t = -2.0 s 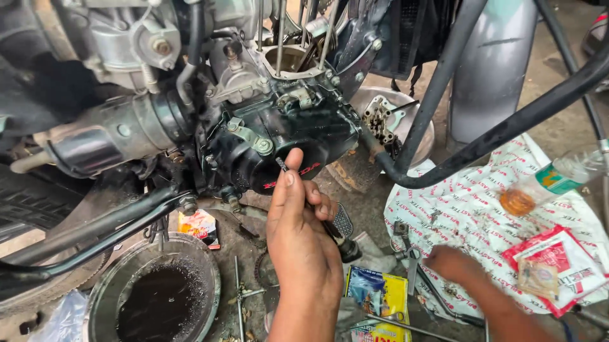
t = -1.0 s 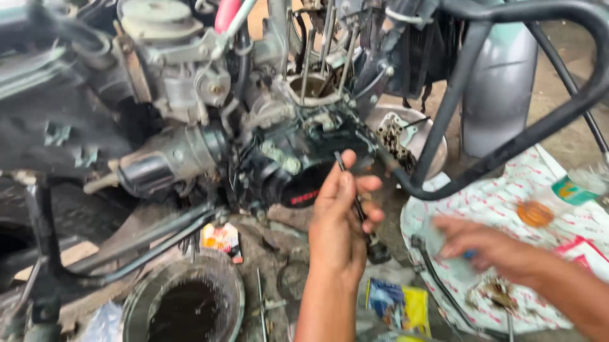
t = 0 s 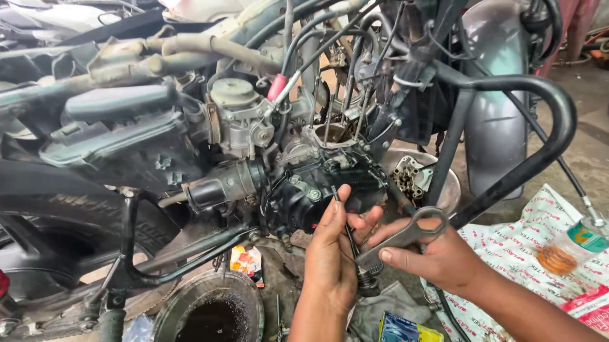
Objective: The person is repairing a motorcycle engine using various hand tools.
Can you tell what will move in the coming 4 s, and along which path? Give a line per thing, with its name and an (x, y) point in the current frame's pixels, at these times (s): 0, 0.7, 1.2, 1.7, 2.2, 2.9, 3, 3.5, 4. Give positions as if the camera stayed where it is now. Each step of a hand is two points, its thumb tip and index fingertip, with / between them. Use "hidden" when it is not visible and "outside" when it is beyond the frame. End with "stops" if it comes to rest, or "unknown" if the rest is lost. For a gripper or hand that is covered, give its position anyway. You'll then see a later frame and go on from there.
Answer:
black oil dipstick: (355, 249) (348, 257) (348, 251) (327, 242) (336, 219) (364, 229) (364, 226) (362, 227) (363, 221)
flat steel ring wrench: (403, 237) (396, 245) (392, 239) (381, 273) (412, 233) (398, 231) (391, 243) (400, 245) (412, 248)
left hand: (335, 205)/(348, 189) (328, 216)/(342, 201) (323, 215)/(334, 200) (297, 216)/(310, 201) (329, 224)/(348, 215) (350, 233)/(365, 223) stops
right hand: (386, 254)/(376, 241) (382, 263)/(371, 252) (387, 248)/(374, 246) (374, 280)/(361, 259) (395, 244)/(386, 236) (375, 251)/(370, 238) (373, 253)/(368, 239) (379, 251)/(375, 237) (379, 251)/(379, 238)

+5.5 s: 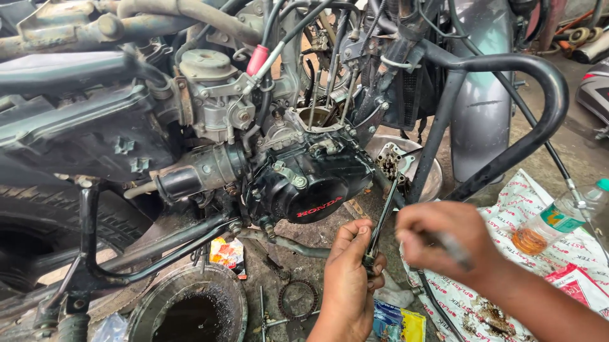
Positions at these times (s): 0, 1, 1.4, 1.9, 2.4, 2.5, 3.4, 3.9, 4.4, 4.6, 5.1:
black oil dipstick: (380, 226) (378, 211) (362, 225) (385, 223) (386, 225) (385, 224) (373, 219) (363, 222) (357, 219) (369, 225) (383, 233)
flat steel ring wrench: (447, 247) (417, 237) (442, 221) (421, 232) (427, 235) (430, 234) (415, 243) (434, 211) (446, 220) (436, 224) (424, 238)
left hand: (364, 228)/(369, 226) (368, 227)/(376, 211) (348, 229)/(364, 218) (374, 230)/(386, 221) (373, 230)/(392, 224) (370, 230)/(389, 224) (369, 232)/(366, 223) (359, 231)/(357, 222) (348, 222)/(357, 207) (359, 229)/(368, 209) (373, 240)/(384, 221)
right hand: (400, 243)/(404, 234) (384, 250)/(384, 248) (406, 229)/(408, 234) (388, 249)/(390, 250) (397, 252)/(397, 254) (401, 248)/(401, 251) (382, 255)/(382, 249) (405, 216)/(402, 221) (451, 188)/(405, 224) (436, 213)/(398, 223) (398, 251)/(386, 241)

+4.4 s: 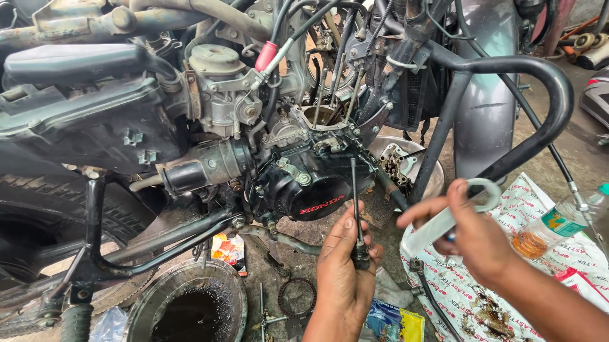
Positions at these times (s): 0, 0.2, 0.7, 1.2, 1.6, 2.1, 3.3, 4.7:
black oil dipstick: (358, 217) (370, 222) (384, 231) (388, 230) (387, 228) (381, 230) (363, 227) (365, 216)
flat steel ring wrench: (447, 219) (437, 222) (425, 236) (439, 221) (422, 232) (421, 232) (411, 233) (420, 248)
left hand: (349, 219)/(358, 204) (360, 226)/(369, 207) (374, 238)/(386, 218) (376, 236)/(393, 218) (374, 237)/(387, 218) (368, 237)/(381, 215) (352, 233)/(360, 210) (356, 223)/(363, 200)
right hand: (453, 187)/(406, 222) (438, 211)/(400, 221) (400, 249)/(387, 238) (409, 239)/(396, 221) (391, 249)/(386, 238) (389, 246)/(384, 237) (383, 236)/(374, 231) (382, 254)/(375, 242)

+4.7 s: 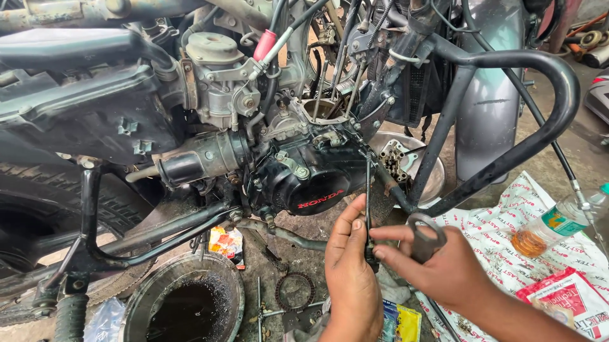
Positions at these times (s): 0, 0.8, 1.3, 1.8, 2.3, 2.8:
black oil dipstick: (368, 215) (374, 217) (367, 212) (376, 216) (386, 226) (364, 213)
flat steel ring wrench: (422, 249) (408, 233) (443, 222) (416, 249) (414, 241) (481, 222)
left hand: (358, 222)/(366, 199) (364, 226)/(371, 204) (358, 219)/(364, 195) (366, 225)/(373, 203) (376, 230)/(384, 209) (352, 215)/(370, 203)
right hand: (384, 254)/(377, 241) (385, 247)/(384, 251) (406, 230)/(398, 226) (385, 263)/(380, 249) (392, 249)/(401, 249) (471, 202)/(431, 227)

